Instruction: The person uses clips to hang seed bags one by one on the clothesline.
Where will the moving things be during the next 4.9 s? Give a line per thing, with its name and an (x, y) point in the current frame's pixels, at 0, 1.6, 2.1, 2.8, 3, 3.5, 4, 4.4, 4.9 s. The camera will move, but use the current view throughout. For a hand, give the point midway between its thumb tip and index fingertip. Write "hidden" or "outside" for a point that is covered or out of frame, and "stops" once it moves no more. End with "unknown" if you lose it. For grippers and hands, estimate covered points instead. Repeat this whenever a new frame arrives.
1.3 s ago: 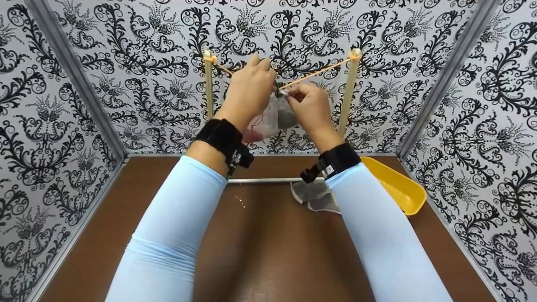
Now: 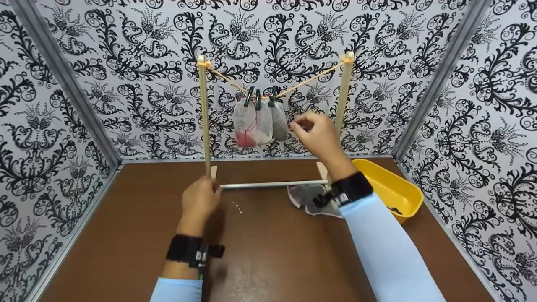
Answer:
dark green clip: hidden hidden hidden (329, 176) (315, 178) (293, 180) (282, 184) (269, 191) (265, 195)
left hand: (222, 189) (207, 207) (208, 206) (208, 209) (208, 209) (208, 210) (216, 207) (253, 194) (261, 198)
right hand: (294, 128) (395, 214) (392, 207) (331, 180) (318, 179) (298, 177) (286, 183) (274, 188) (268, 191)

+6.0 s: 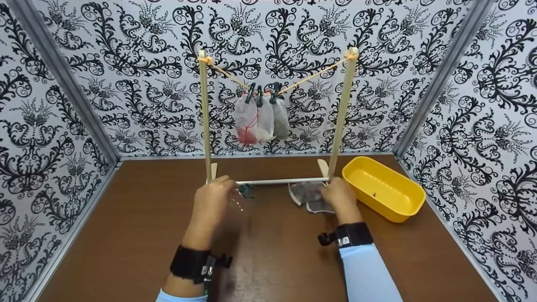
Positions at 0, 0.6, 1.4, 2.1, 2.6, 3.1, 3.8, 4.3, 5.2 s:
dark green clip: (245, 191) (238, 188) (237, 187) (240, 187) (250, 149) (275, 86) hidden hidden (286, 97)
mesh bag of dark seeds: (305, 193) (303, 193) (309, 181) (305, 134) (298, 114) (295, 115) (294, 115) (291, 114) (292, 122)
left hand: (237, 190) (230, 190) (230, 189) (232, 187) (241, 149) (266, 86) (280, 85) (279, 87) (261, 123)
right hand: (327, 189) (323, 192) (313, 170) (310, 122) (303, 103) (298, 98) (298, 97) (298, 97) (296, 109)

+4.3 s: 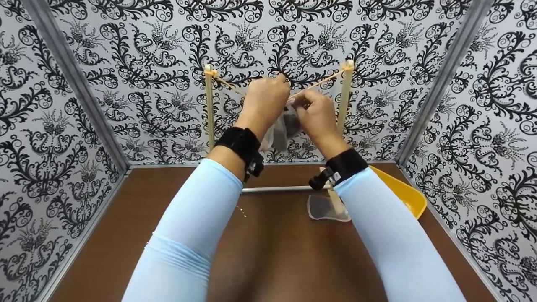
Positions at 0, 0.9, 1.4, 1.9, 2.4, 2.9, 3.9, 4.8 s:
dark green clip: hidden hidden hidden hidden hidden hidden (363, 175) (291, 187)
left hand: (280, 98) (263, 131) (222, 189) (213, 213) (213, 214) (212, 214) (213, 214) (239, 199)
right hand: (298, 106) (296, 118) (305, 119) (348, 145) (394, 209) (397, 213) (363, 182) (291, 187)

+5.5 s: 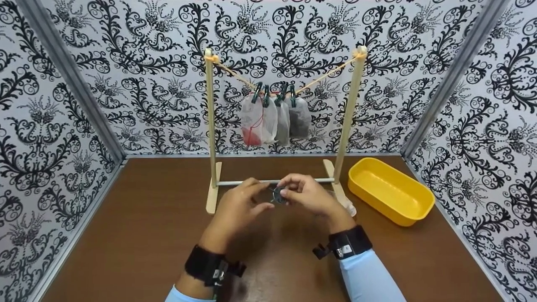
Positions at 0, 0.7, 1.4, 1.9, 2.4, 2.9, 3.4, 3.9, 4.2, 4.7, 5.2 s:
dark green clip: (279, 195) (274, 195) (263, 193) (258, 193) (245, 187) (245, 187) (242, 183) (231, 123) (239, 71) (238, 78) (245, 85)
gray seed bag with red drawstring: (350, 210) (350, 210) (330, 204) (331, 201) (331, 206) (271, 200) (231, 135) (248, 121) (248, 117) (247, 111) (251, 116)
left hand: (273, 197) (268, 197) (256, 193) (250, 191) (239, 185) (238, 185) (236, 182) (221, 126) (225, 72) (230, 69) (233, 79)
right hand: (281, 192) (289, 190) (348, 207) (347, 200) (334, 187) (293, 164) (250, 105) (255, 91) (255, 86) (256, 81) (252, 89)

